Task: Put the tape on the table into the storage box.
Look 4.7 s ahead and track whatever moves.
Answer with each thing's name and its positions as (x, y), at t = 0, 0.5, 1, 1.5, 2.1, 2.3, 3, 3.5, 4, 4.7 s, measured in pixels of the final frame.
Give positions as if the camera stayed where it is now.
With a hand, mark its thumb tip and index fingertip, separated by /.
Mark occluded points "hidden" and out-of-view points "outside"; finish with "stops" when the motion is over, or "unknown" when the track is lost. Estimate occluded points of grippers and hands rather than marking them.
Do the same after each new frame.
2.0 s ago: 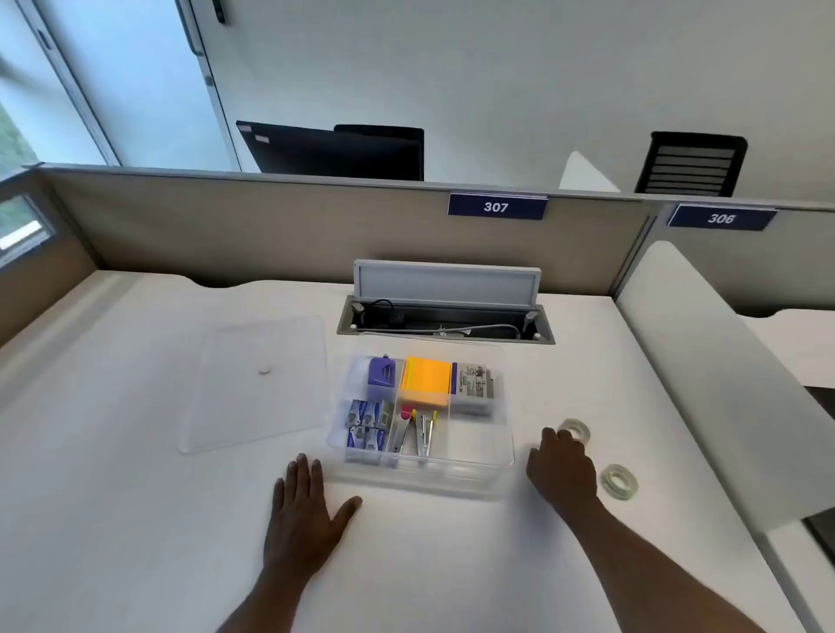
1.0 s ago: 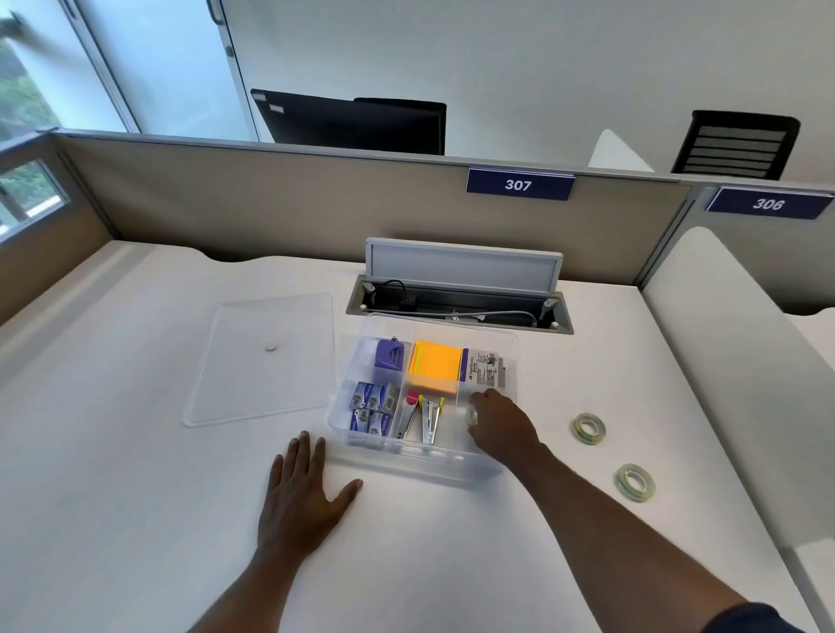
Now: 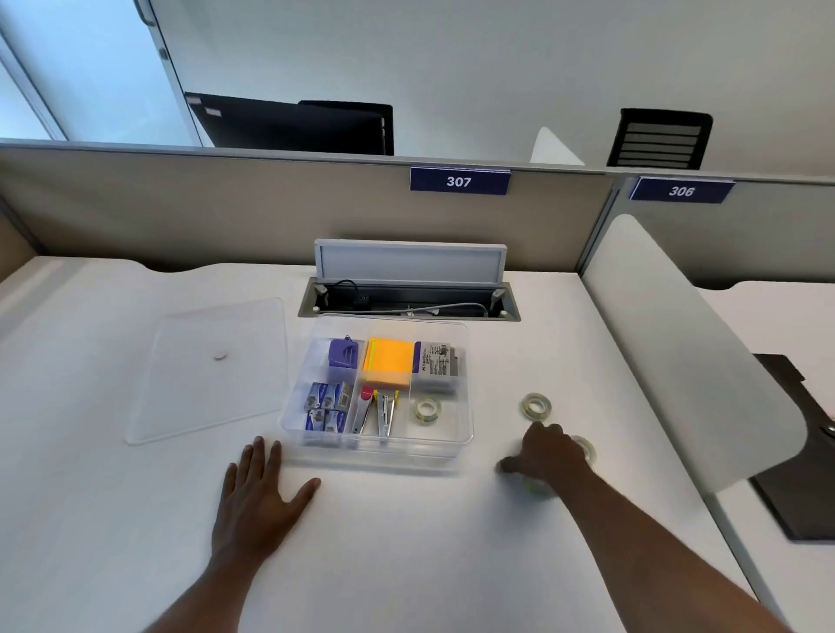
clear tape roll: (538, 483) (478, 444) (426, 409) (429, 429) stops
clear tape roll: (535, 407) (535, 407) (535, 407) (535, 407) (516, 404) (510, 403) (432, 402) stops
clear tape roll: (581, 450) (581, 450) (581, 450) (581, 450) (581, 450) (581, 450) (581, 450) (581, 450) (521, 435) (434, 413)
right hand: (496, 462)/(538, 439) (492, 419)/(494, 406) (433, 416)/(423, 402) (462, 373)/(460, 364) (531, 411)/(533, 399) (512, 403)/(512, 390) (440, 409)/(429, 388) (517, 398)/(530, 387) (535, 427)/(539, 421) (447, 421)/(429, 403)

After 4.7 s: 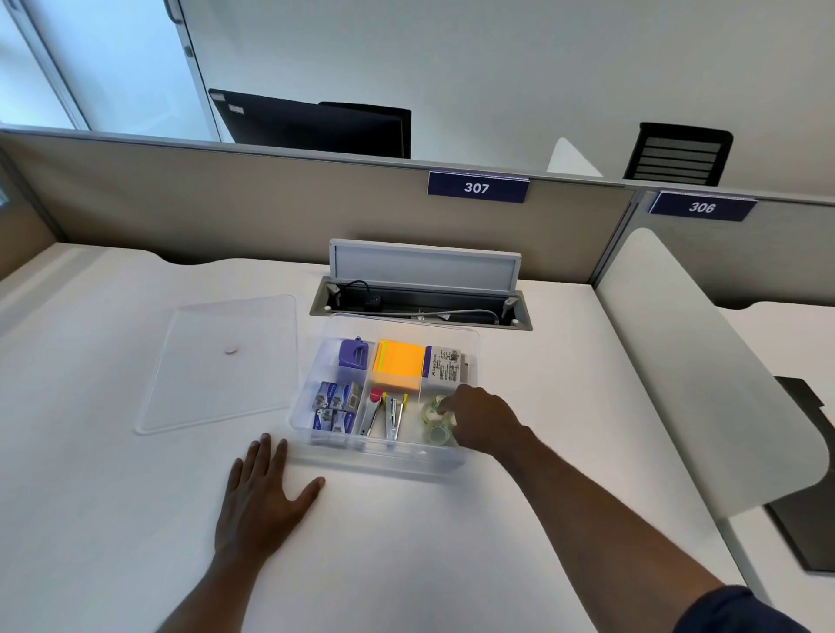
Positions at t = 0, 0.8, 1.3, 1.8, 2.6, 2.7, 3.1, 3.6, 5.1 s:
clear tape roll: (444, 419) (430, 413) (427, 412) (427, 412) (428, 415) (424, 415) (429, 425) (428, 428) (425, 431)
right hand: (456, 427)/(438, 409) (446, 414)/(441, 406) (444, 411)/(436, 403) (443, 419)/(434, 416) (443, 411)/(438, 391) (438, 408)/(432, 390) (450, 404)/(443, 391) (447, 431)/(447, 418) (437, 428)/(443, 414)

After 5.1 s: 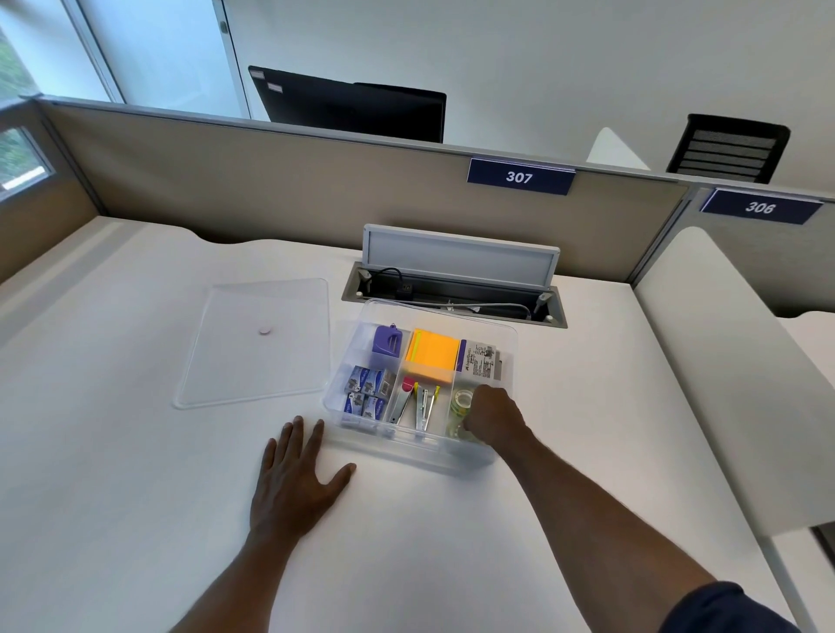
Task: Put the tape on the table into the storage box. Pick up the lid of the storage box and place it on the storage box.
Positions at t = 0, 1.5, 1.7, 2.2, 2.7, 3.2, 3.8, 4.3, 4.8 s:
clear plastic box lid: (261, 341) (261, 341) (261, 337) (239, 346) (257, 206) (402, 277) (423, 343) (427, 367) (425, 377)
left hand: (348, 465)/(316, 419) (205, 373)/(174, 375) (207, 364)/(173, 378) (168, 347)/(160, 350) (169, 231)/(172, 225) (313, 286)/(321, 269) (331, 355)/(319, 367) (327, 387)/(321, 385) (326, 392)/(334, 376)
right hand: (470, 422)/(475, 409) (291, 338)/(307, 338) (286, 357)/(311, 352) (300, 338)/(295, 336) (338, 275)/(334, 288) (464, 258)/(454, 273) (498, 374)/(492, 360) (510, 393)/(515, 401) (502, 441)/(502, 434)

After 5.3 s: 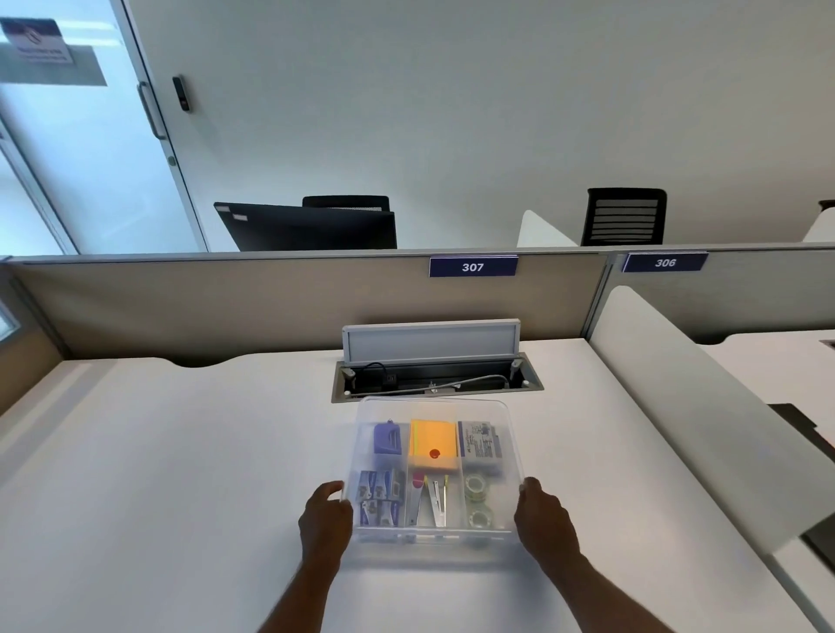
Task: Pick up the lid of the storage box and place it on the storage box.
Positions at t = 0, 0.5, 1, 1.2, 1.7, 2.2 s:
left hand: (343, 506)/(344, 487) (353, 482)/(353, 491) (351, 429)/(355, 437) (358, 413)/(357, 415) (358, 419)/(359, 407) (357, 421)/(356, 410)
right hand: (525, 501)/(525, 508) (520, 492)/(525, 465) (507, 433)/(516, 422) (496, 419)/(505, 401) (490, 420)/(500, 397) (487, 418)/(496, 395)

